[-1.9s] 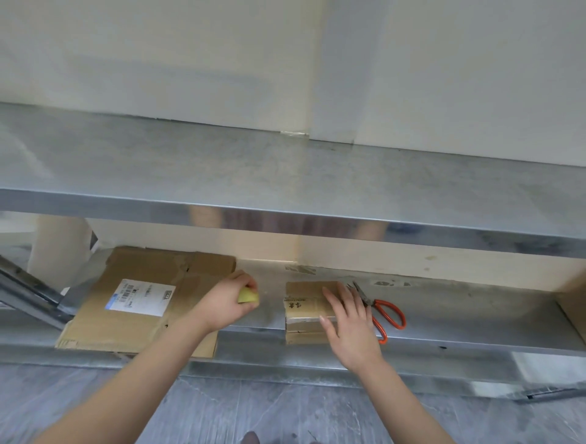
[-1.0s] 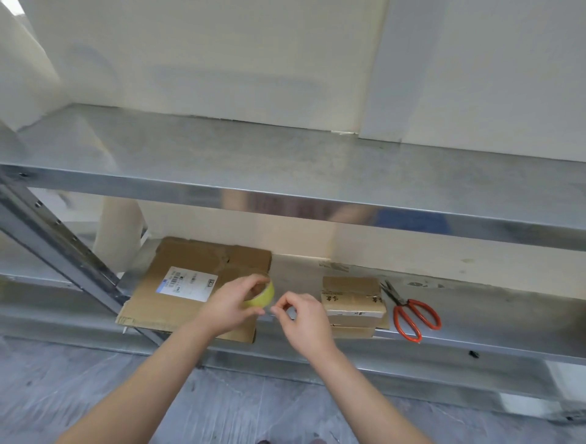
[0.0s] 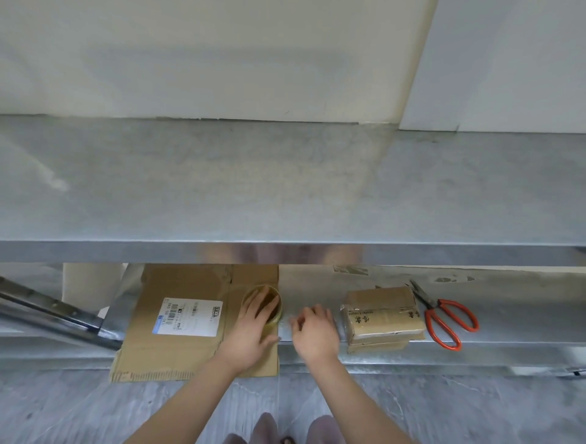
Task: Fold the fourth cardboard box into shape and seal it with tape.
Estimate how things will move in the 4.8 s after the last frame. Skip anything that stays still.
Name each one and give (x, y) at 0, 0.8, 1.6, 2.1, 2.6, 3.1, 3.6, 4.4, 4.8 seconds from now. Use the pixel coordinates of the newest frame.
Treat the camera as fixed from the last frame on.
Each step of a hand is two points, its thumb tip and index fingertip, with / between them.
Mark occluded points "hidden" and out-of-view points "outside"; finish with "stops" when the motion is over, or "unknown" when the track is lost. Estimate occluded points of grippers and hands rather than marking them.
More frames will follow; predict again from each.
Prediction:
small brown cardboard box: (383, 318) (383, 318) (379, 317) (387, 322) (372, 317) (366, 296) (358, 296) stops
yellowish roll of clear tape: (261, 305) (263, 308) (263, 308) (263, 308) (263, 308) (263, 308) (263, 308) (261, 306) (267, 328)
left hand: (279, 331)/(277, 294) (321, 340)/(315, 305) (375, 330)/(353, 299) (378, 345)/(363, 289) (364, 348)/(361, 312) (360, 323)/(356, 289) (305, 336)/(300, 300) (264, 329)/(262, 315) (272, 342)/(276, 324)
right hand: (295, 315)/(300, 320) (334, 346)/(335, 314) (405, 329)/(408, 300) (404, 358)/(412, 326) (384, 357)/(398, 313) (381, 331)/(384, 296) (340, 360)/(334, 324) (289, 317)/(289, 315) (301, 341)/(303, 339)

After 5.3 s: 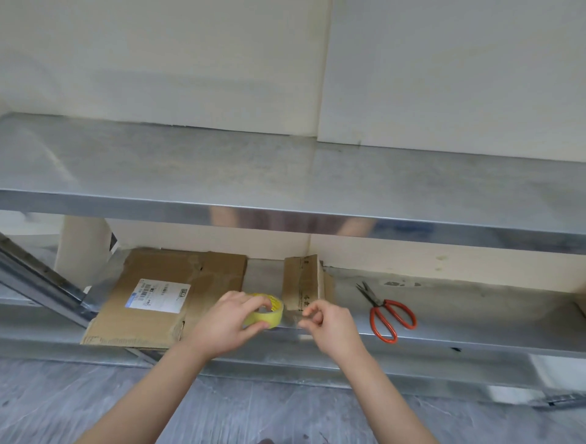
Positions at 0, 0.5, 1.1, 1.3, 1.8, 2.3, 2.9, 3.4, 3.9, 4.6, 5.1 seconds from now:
yellowish roll of clear tape: (262, 311) (271, 314) (248, 310) (249, 306) (261, 312) (276, 305) (272, 305) (260, 301) (264, 304) (265, 302) (259, 304)
red-handled scissors: (385, 310) (385, 310) (385, 310) (385, 310) (385, 310) (385, 310) (385, 310) (385, 310) (385, 310) (379, 312) (328, 344)
left hand: (269, 321)/(271, 305) (282, 326)/(286, 303) (262, 316)/(264, 299) (265, 312)/(264, 293) (277, 315)/(270, 302) (289, 311)/(292, 272) (286, 314)/(293, 276) (274, 305)/(276, 294) (276, 306)/(274, 295) (276, 306)/(275, 296) (271, 311)/(268, 296)
right hand: (298, 322)/(302, 320) (322, 308)/(327, 314) (316, 312)/(323, 317) (321, 307)/(326, 310) (329, 302)/(332, 303) (320, 312)/(332, 298) (312, 306)/(321, 283) (313, 308)/(321, 283) (316, 304)/(320, 282) (389, 328)/(394, 322) (326, 359)/(336, 339)

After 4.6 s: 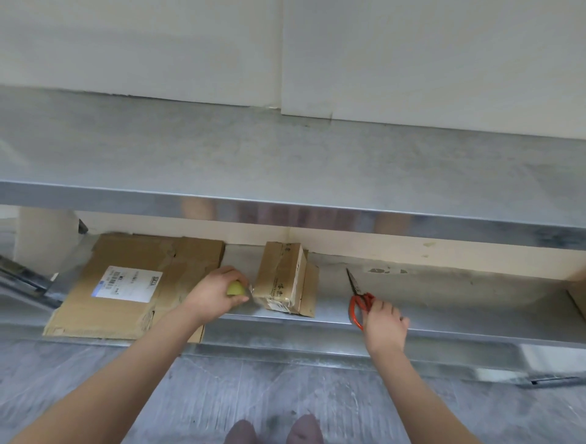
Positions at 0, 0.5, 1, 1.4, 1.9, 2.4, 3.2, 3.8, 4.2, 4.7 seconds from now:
small brown cardboard box: (284, 278) (284, 278) (284, 278) (284, 278) (284, 278) (284, 278) (274, 277) (271, 275) (299, 278) (302, 282)
yellowish roll of clear tape: (235, 291) (229, 293) (223, 295) (223, 294) (224, 294) (229, 298) (222, 288) (229, 291) (239, 281) (260, 292)
red-handled scissors: (360, 300) (298, 337) (236, 354) (241, 345) (244, 339) (250, 345) (264, 352) (287, 354) (297, 342) (301, 342)
left hand: (248, 295)/(247, 285) (241, 301)/(239, 285) (234, 302)/(233, 285) (235, 301)/(234, 285) (235, 303)/(235, 287) (238, 307)/(239, 293) (232, 297)/(232, 285) (240, 299)/(237, 287) (249, 287)/(245, 276) (269, 300)/(268, 289)
right hand: (369, 316)/(375, 310) (295, 352)/(308, 332) (222, 355)/(237, 359) (239, 347)/(239, 346) (241, 340)/(244, 346) (237, 342)/(251, 346) (246, 350)/(265, 352) (276, 359)/(294, 344) (288, 346)/(302, 334) (292, 348)/(306, 333)

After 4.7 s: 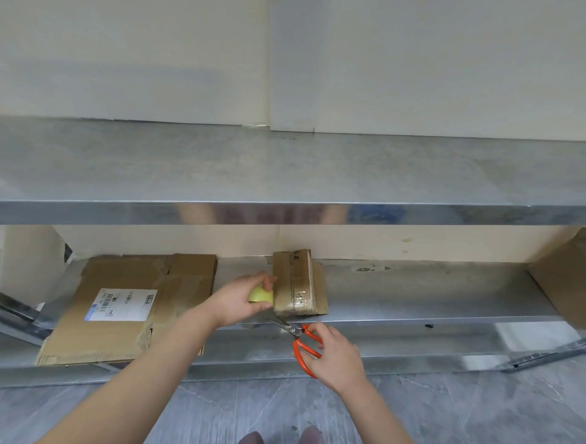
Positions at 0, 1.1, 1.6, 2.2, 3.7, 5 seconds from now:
yellowish roll of clear tape: (260, 296) (254, 294) (238, 304) (207, 316) (213, 293) (226, 296)
red-handled scissors: (302, 341) (363, 302) stops
left hand: (269, 302)/(267, 292) (265, 297)/(260, 285) (251, 308)/(247, 295) (217, 321)/(218, 300) (221, 293)/(227, 277) (227, 299)/(223, 268)
right hand: (295, 346)/(306, 331) (360, 310)/(374, 298) (265, 316)/(268, 292) (220, 312)/(222, 316) (247, 297)/(255, 299) (270, 301)/(274, 273)

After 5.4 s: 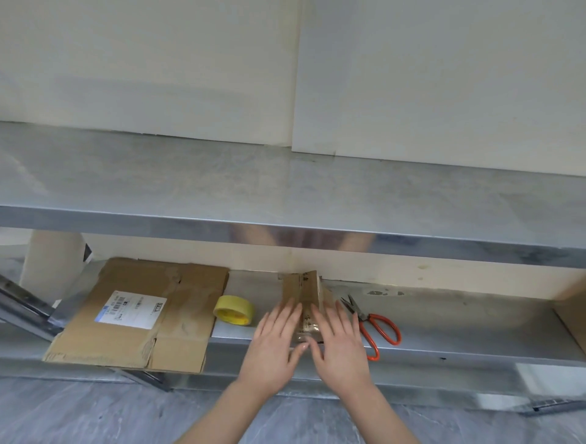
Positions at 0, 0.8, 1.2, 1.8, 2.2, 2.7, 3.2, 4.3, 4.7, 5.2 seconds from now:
small brown cardboard box: (304, 302) (307, 310) (307, 308) (306, 306) (307, 306) (300, 314) (304, 314) (305, 320) (300, 310) (300, 310)
left hand: (308, 338)/(297, 301) (286, 327)/(292, 306) (301, 334)/(295, 309) (285, 330)/(293, 305) (300, 316)/(287, 290) (300, 325)/(280, 287) (300, 305)/(287, 285) (292, 358)/(287, 299) (307, 344)/(288, 288) (294, 330)/(289, 287)
right hand: (308, 333)/(313, 304) (319, 344)/(318, 310) (312, 334)/(318, 309) (318, 336)/(317, 307) (312, 324)/(319, 310) (312, 324)/(316, 299) (313, 313)/(319, 292) (313, 325)/(328, 288) (302, 319)/(328, 281) (306, 327)/(317, 299)

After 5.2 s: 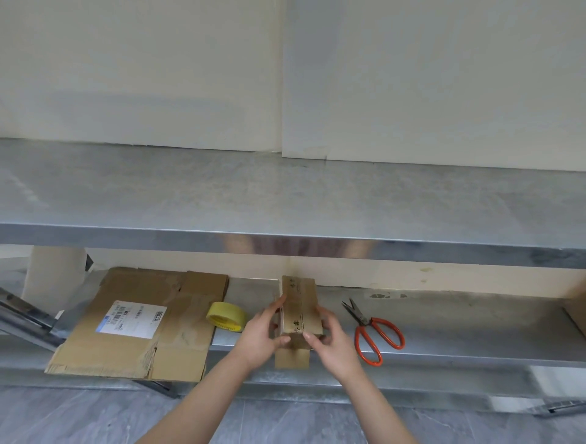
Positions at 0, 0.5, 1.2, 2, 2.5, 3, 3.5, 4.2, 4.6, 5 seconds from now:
small brown cardboard box: (299, 317) (299, 314) (294, 314) (294, 314) (293, 311) (293, 324) (283, 321) stops
yellowish roll of clear tape: (226, 317) (226, 317) (227, 318) (228, 321) (226, 320) (208, 319) (210, 316) (211, 318) (210, 299) (220, 332)
flattened cardboard box with white label: (143, 322) (143, 322) (143, 322) (143, 322) (143, 322) (135, 334) (129, 335) stops
left hand: (291, 338)/(286, 293) (292, 335)/(283, 289) (222, 325)/(222, 294) (226, 324)/(229, 308) (226, 321)/(229, 307) (205, 323)/(211, 307) (206, 320)/(209, 304) (202, 320)/(206, 303) (202, 303)/(204, 284) (209, 340)/(213, 320)
right hand: (304, 334)/(315, 305) (302, 328)/(314, 298) (232, 350)/(238, 323) (243, 331)/(248, 319) (245, 327)/(246, 316) (242, 328)/(245, 309) (233, 328)/(235, 312) (238, 319)/(237, 318) (239, 310)/(242, 309) (260, 343)/(263, 345)

